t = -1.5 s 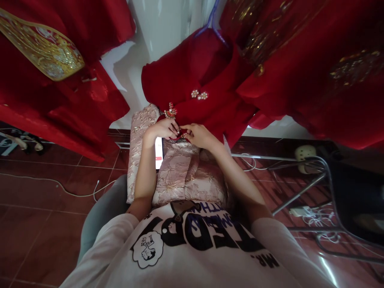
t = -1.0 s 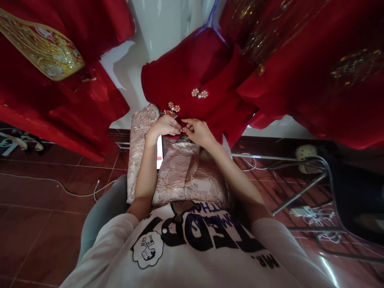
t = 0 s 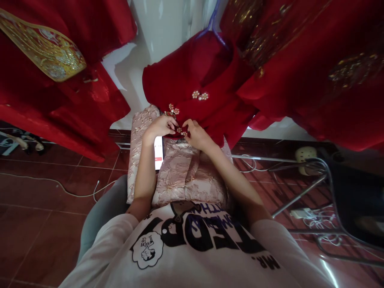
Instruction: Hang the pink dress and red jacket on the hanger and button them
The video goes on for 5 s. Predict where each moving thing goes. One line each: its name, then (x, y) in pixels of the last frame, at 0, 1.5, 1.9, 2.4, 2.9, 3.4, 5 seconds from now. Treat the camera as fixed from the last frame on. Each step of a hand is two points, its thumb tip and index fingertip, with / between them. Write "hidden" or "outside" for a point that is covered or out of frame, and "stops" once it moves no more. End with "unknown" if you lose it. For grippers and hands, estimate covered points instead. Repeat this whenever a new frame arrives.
red jacket with pearl buttons: (196, 90) (196, 90) (196, 91) (196, 91) (196, 91) (196, 91) (212, 89)
left hand: (174, 133)/(178, 128) (179, 136)/(179, 133) (180, 138)/(179, 131) (177, 104)/(174, 111) (179, 110)/(173, 113) (174, 112)/(172, 113) (201, 98)/(200, 94)
right hand: (187, 136)/(182, 127) (186, 136)/(188, 133) (185, 136)/(188, 130) (188, 141)/(191, 133) (190, 144)/(191, 136) (188, 144)/(191, 137) (200, 143)/(203, 137)

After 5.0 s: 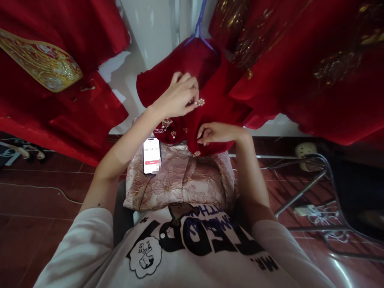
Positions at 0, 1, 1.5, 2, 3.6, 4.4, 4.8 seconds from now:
red jacket with pearl buttons: (204, 92) (189, 86) (195, 78) (194, 79) (204, 102) stops
pink brocade dress: (181, 174) (181, 174) (181, 174) (181, 174) (182, 160) stops
left hand: (194, 101)/(193, 97) (180, 104)/(176, 102) (181, 99)/(172, 85) (167, 72)/(152, 73) (141, 104)/(142, 108) (168, 114)/(174, 114) (169, 114)/(172, 117)
right hand: (196, 145)/(198, 139) (187, 59)/(201, 53) (212, 87)/(224, 79) (223, 89)/(239, 90) (250, 113)/(246, 113) (293, 87)/(294, 76) (293, 84)/(300, 80)

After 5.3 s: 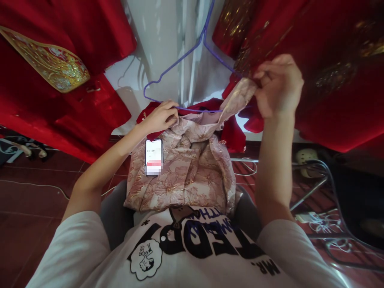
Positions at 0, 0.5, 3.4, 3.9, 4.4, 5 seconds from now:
red jacket with pearl buttons: (207, 106) (207, 106) (179, 93) (191, 94) (201, 89) (202, 90)
pink brocade dress: (185, 162) (184, 163) (187, 163) (185, 175) stops
left hand: (174, 119)/(176, 121) (164, 102)/(164, 103) (173, 84)/(160, 85) (169, 85)/(161, 87) (175, 76)/(165, 85) (174, 88)/(164, 90)
right hand: (266, 72)/(271, 68) (235, 79)/(233, 73) (233, 61)/(239, 79) (212, 102)/(214, 104) (251, 93)/(253, 83) (277, 63)/(267, 79)

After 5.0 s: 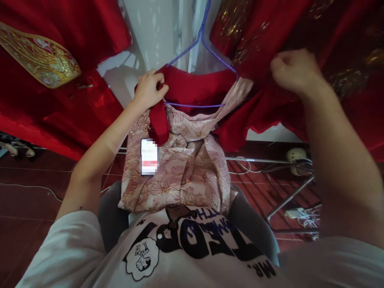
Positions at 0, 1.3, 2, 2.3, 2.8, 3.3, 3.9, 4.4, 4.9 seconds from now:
red jacket with pearl buttons: (199, 90) (197, 89) (196, 89) (195, 89) (194, 89) (195, 89) (193, 96) stops
left hand: (171, 86)/(160, 88) (196, 88)/(192, 94) (192, 107)/(189, 105) (193, 110)/(190, 109) (191, 110)/(189, 109) (190, 111)/(191, 111) (178, 120)/(185, 116) (167, 124)/(167, 118) (167, 122)/(170, 116)
right hand: (273, 64)/(263, 80) (186, 103)/(191, 97) (191, 101)/(192, 98) (195, 101)/(193, 97) (193, 105)/(194, 96) (193, 107)/(194, 97) (197, 123)/(202, 104) (211, 124)/(215, 114) (183, 134)/(189, 121)

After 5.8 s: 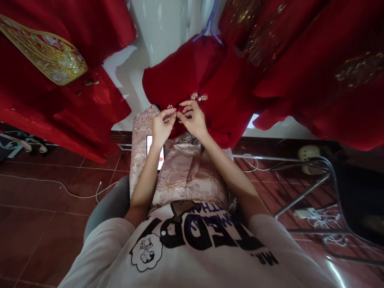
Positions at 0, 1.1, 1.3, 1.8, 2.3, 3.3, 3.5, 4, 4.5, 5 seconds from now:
left hand: (172, 116)/(177, 110) (170, 134)/(171, 130) (176, 136)/(173, 128) (181, 139)/(180, 135) (179, 140)/(179, 135) (180, 137)/(180, 138) unknown
right hand: (176, 114)/(179, 105) (199, 122)/(196, 124) (197, 135)/(199, 129) (195, 136)/(196, 130) (186, 139)/(183, 132) (186, 133)/(181, 131) (187, 133)/(181, 132) (190, 125)/(188, 124) (192, 127)/(190, 126) (187, 137)/(183, 134)

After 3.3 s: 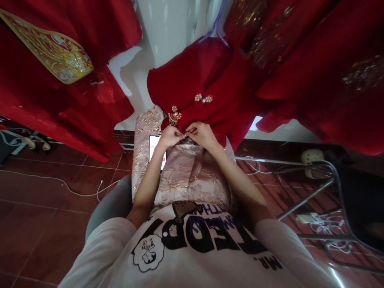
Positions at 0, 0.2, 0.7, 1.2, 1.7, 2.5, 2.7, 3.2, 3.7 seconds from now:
red jacket with pearl buttons: (200, 93) (200, 93) (199, 93) (199, 93) (199, 93) (199, 93) (199, 93) (203, 89) (211, 90)
right hand: (189, 134)/(184, 132) (189, 134)/(184, 132) (193, 126)/(191, 124) (195, 128)/(193, 127) (190, 138)/(185, 135) (196, 143)/(194, 141) (199, 145)/(196, 142) (204, 153)/(200, 151) (201, 151)/(198, 151)

